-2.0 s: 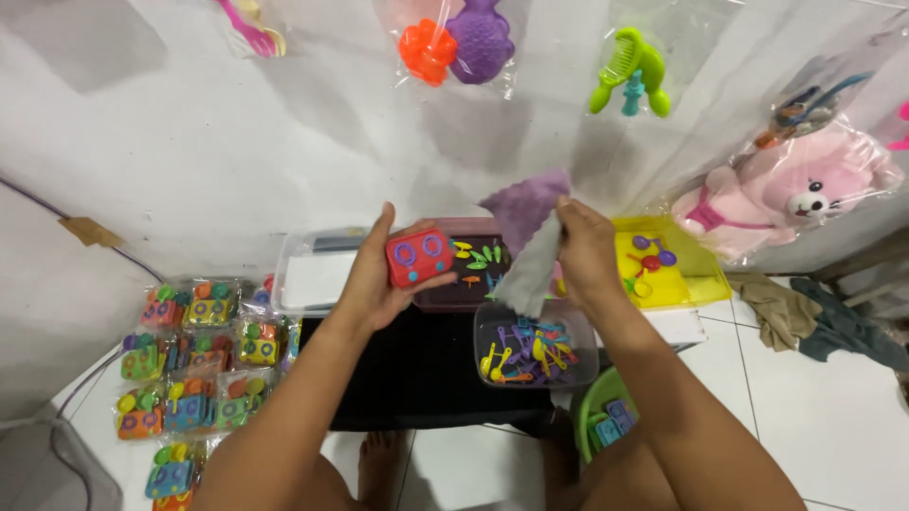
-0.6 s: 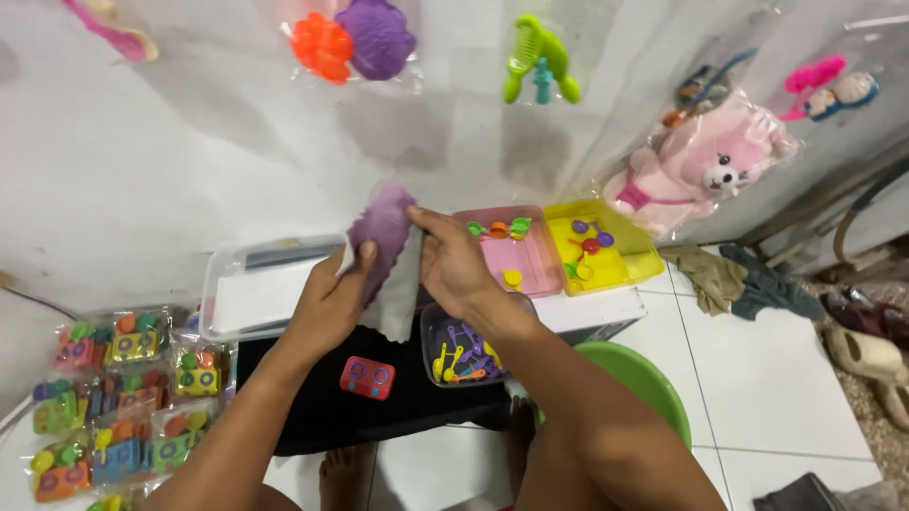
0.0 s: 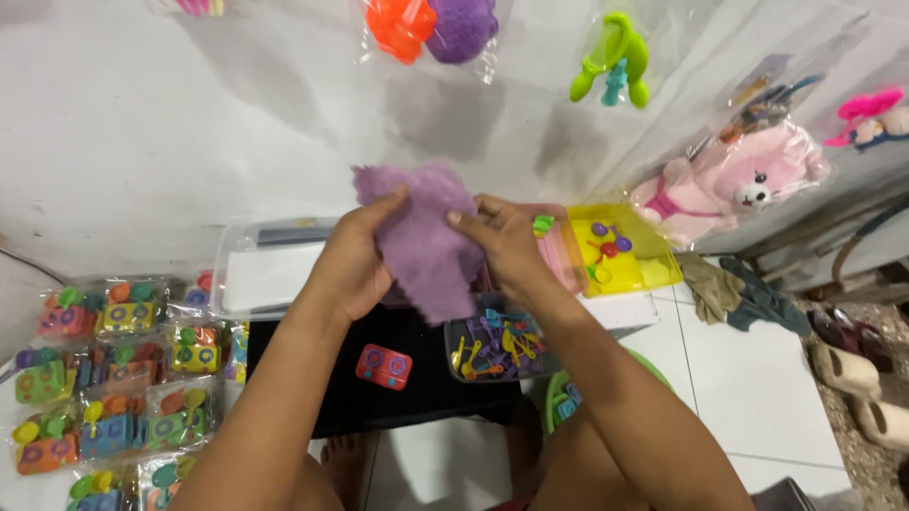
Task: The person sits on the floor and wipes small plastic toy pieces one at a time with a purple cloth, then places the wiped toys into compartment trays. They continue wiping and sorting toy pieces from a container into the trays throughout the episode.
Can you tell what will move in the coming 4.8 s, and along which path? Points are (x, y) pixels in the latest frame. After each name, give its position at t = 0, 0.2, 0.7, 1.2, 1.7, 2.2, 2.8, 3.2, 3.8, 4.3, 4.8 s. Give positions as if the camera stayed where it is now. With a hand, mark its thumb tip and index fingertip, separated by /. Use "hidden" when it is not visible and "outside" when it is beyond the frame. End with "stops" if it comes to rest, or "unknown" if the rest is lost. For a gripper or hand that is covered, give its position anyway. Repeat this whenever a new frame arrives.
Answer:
purple cloth: (423, 237) (454, 250) (411, 181) (432, 210) (422, 207) (424, 210) (446, 231) (438, 262) (418, 216) (441, 214) (437, 229)
green toy frying pan: (593, 271) (593, 271) (593, 271) (593, 271) (593, 271) (591, 269) (553, 191) (429, 220) (452, 213) (474, 202) (465, 211)
left hand: (412, 185)/(428, 194) (419, 202)/(436, 207) (340, 203)/(354, 185) (378, 183)/(414, 177) (367, 179)/(404, 174) (365, 179)/(406, 174) (405, 187)/(436, 192) (432, 200)/(435, 208) (455, 194)/(444, 202) (387, 200)/(422, 195) (449, 231)/(446, 212)
right hand: (447, 216)/(455, 214) (475, 202)/(479, 198) (580, 205)/(579, 206) (617, 254)/(618, 254) (615, 266)/(614, 265) (589, 275)/(587, 264) (561, 199)/(565, 192) (450, 218)/(446, 211) (449, 222)/(458, 200) (472, 213)/(481, 182) (461, 224)/(470, 193)

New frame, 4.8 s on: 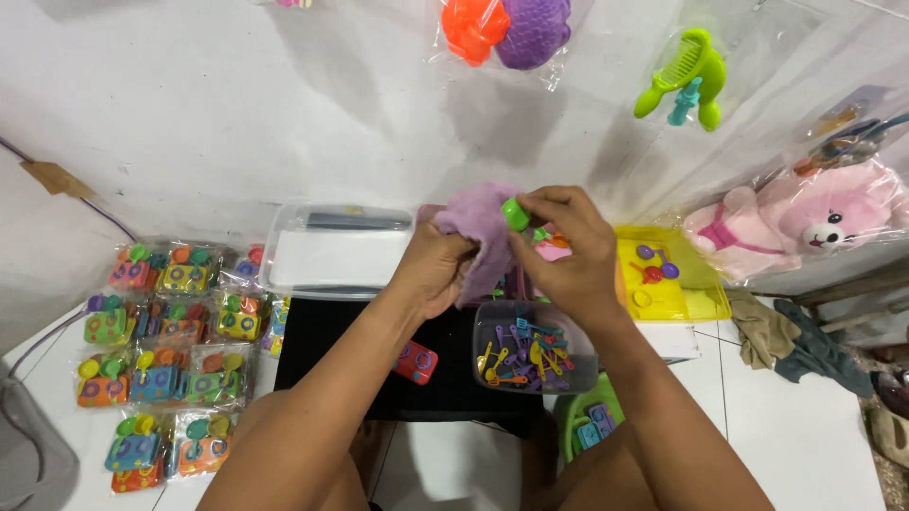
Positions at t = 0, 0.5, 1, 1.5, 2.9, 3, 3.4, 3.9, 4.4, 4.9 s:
purple cloth: (480, 231) (477, 255) (478, 257) (484, 259) (495, 252) (493, 252) (481, 255) (487, 272) (493, 252) (505, 247)
green toy frying pan: (514, 214) (509, 227) (507, 224) (511, 225) (516, 242) (518, 243) (511, 250) (516, 249) (504, 241) (505, 225)
left hand: (492, 234)/(491, 215) (493, 222)/(484, 214) (497, 222)/(491, 217) (502, 222)/(497, 222) (511, 230)/(515, 227) (505, 222)/(506, 223) (499, 207)/(496, 215) (502, 238)/(499, 248) (501, 228)/(500, 225) (493, 215)/(494, 218)
right hand: (506, 228)/(519, 198) (493, 241)/(512, 198) (495, 243)/(517, 188) (492, 245)/(522, 181) (503, 257)/(520, 203) (503, 259)/(519, 210) (497, 260)/(515, 213) (500, 256)/(518, 205) (492, 249)/(521, 201) (487, 252)/(546, 184)

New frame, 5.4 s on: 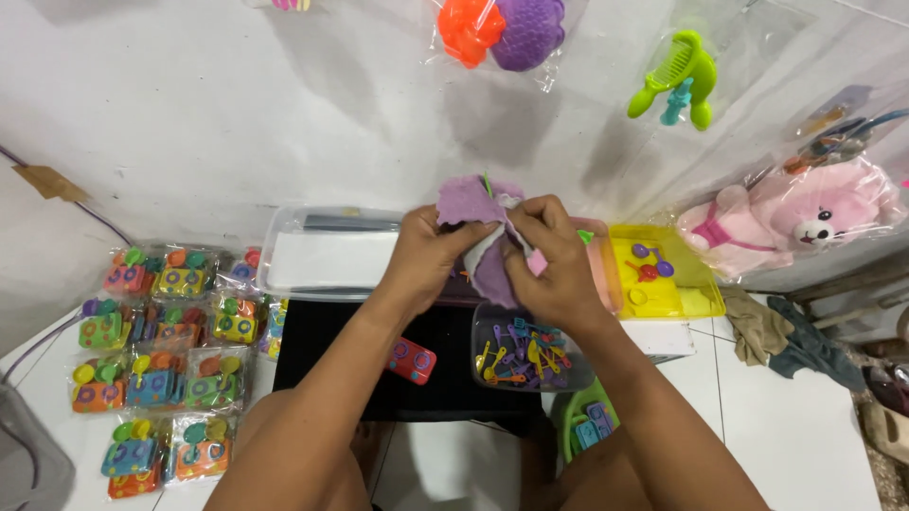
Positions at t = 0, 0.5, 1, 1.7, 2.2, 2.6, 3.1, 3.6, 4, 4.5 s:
purple cloth: (484, 231) (482, 231) (496, 278) (369, 206) (367, 196) (383, 200) (403, 208) (425, 211) (444, 226) (466, 244)
green toy frying pan: (487, 189) (486, 195) (507, 253) (426, 314) (430, 344) stops
coral pink toy pot: hidden hidden hidden hidden hidden hidden hidden hidden (545, 212) (485, 211)
left hand: (498, 225)/(492, 218) (490, 230)/(486, 221) (506, 241)/(502, 260) (245, 174)/(324, 149) (281, 174)/(321, 162) (295, 171)/(335, 164) (328, 176)/(354, 173) (353, 187)/(395, 179) (397, 204)/(422, 190) (478, 211)/(480, 214)
right hand: (507, 244)/(496, 218) (501, 256)/(489, 224) (517, 225)/(516, 201) (445, 319)/(447, 321) (447, 304)/(459, 309) (541, 252)/(533, 246) (550, 257)/(553, 257) (538, 269)/(531, 260) (542, 217)/(551, 201) (478, 227)/(492, 208)

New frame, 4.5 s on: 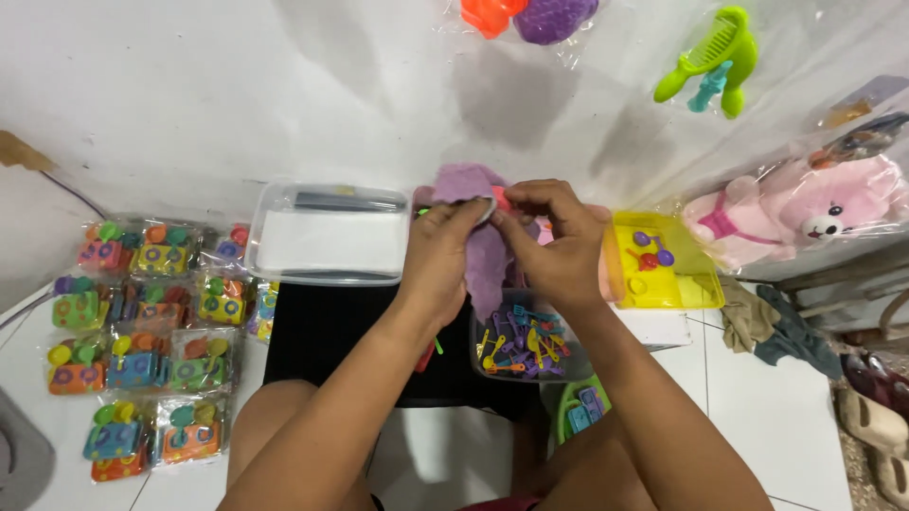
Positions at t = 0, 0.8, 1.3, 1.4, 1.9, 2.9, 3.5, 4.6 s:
purple cloth: (477, 231) (457, 218) (483, 209) (497, 207) (506, 211) (489, 212) stops
coral pink toy pot: (500, 197) (446, 186) hidden hidden hidden hidden (488, 214) (495, 203)
left hand: (491, 197)/(494, 199) (432, 198)/(432, 196) (485, 219)/(489, 190) (489, 216)/(494, 185) (498, 218)/(500, 177) (483, 206)/(482, 190) (481, 208)/(476, 191) (481, 210)/(476, 196)
right hand: (491, 214)/(508, 195) (493, 219)/(500, 222) (476, 236)/(487, 211) (482, 240)/(492, 212) (486, 245)/(498, 202) (493, 230)/(490, 211) (496, 226)/(490, 217) (498, 224)/(490, 207)

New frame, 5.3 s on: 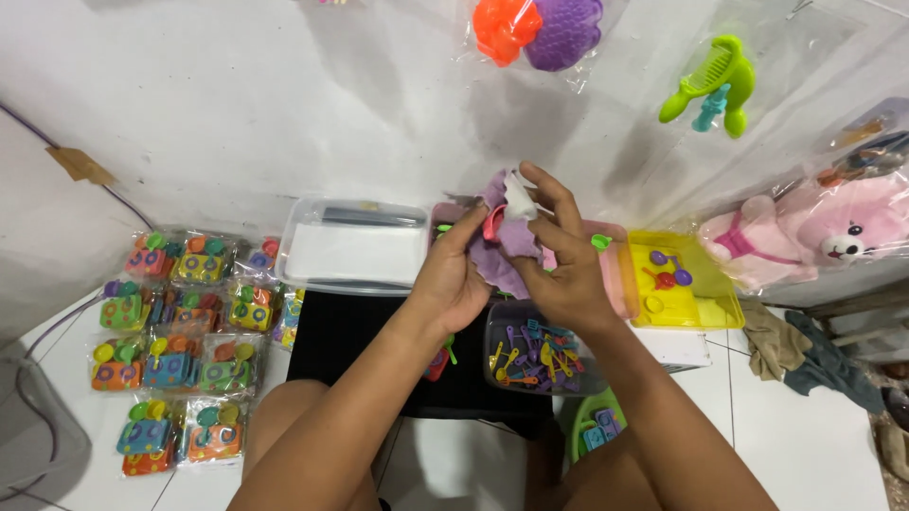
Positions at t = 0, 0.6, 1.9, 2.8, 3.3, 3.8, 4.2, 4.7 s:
purple cloth: (506, 231) (484, 228) (487, 238) (483, 229) (486, 218) (485, 258) (468, 232) (422, 205)
coral pink toy pot: (493, 223) (490, 227) (518, 221) (503, 234) (515, 233) (506, 245) (501, 234) (429, 311)
left hand: (488, 212)/(500, 208) (481, 210)/(473, 202) (504, 228)/(493, 206) (498, 226)/(491, 200) (502, 225)/(495, 205) (499, 221)/(493, 213) (458, 206)/(449, 208) (333, 168)/(386, 170)
right hand: (499, 244)/(502, 237) (501, 254)/(522, 203) (498, 239)/(517, 208) (501, 246)/(516, 201) (510, 240)/(526, 208) (510, 254)/(509, 218) (519, 237)/(517, 199) (444, 326)/(463, 317)

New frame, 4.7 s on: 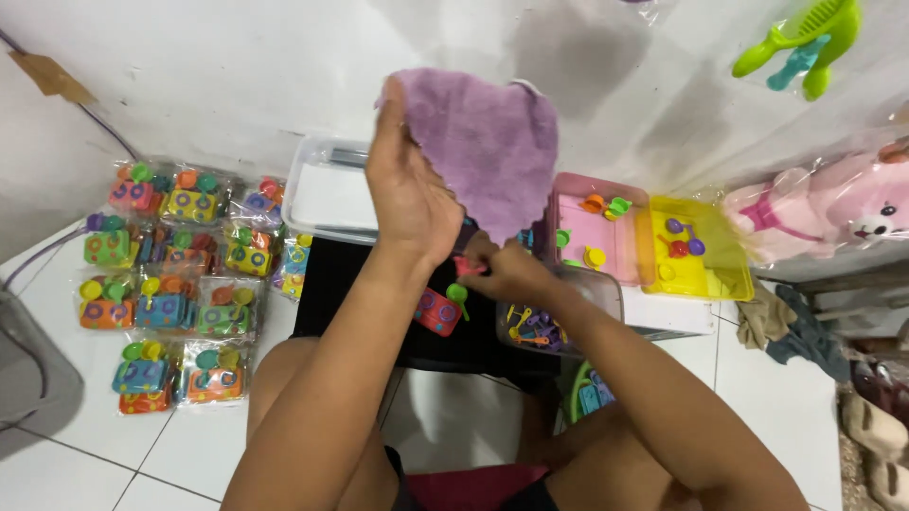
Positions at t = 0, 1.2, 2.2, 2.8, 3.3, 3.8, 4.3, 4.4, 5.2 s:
purple cloth: (486, 146) (489, 114) (433, 102) (427, 126) (423, 145) (490, 242) (495, 267) (499, 264) (512, 263)
coral pink toy pot: (466, 265) hidden hidden hidden (440, 283) stops
small blue toy piece: hidden hidden hidden hidden (501, 187) (494, 230) (507, 293) (508, 296) hidden
left hand: (390, 93)/(446, 101) (427, 86)/(447, 80) (367, 72)/(394, 61) (355, 88)/(381, 77) (374, 119)/(403, 107) (471, 202)/(504, 196) (483, 278)/(504, 271) (489, 281)/(516, 275) (498, 250)/(533, 245)
right hand: (462, 280)/(482, 272) (500, 299)/(501, 282) (510, 280)/(512, 270) (475, 210)/(477, 206) (492, 192)/(495, 189) (510, 249)/(499, 240) (511, 308)/(506, 308) (517, 307)/(511, 309) (538, 271)/(526, 272)

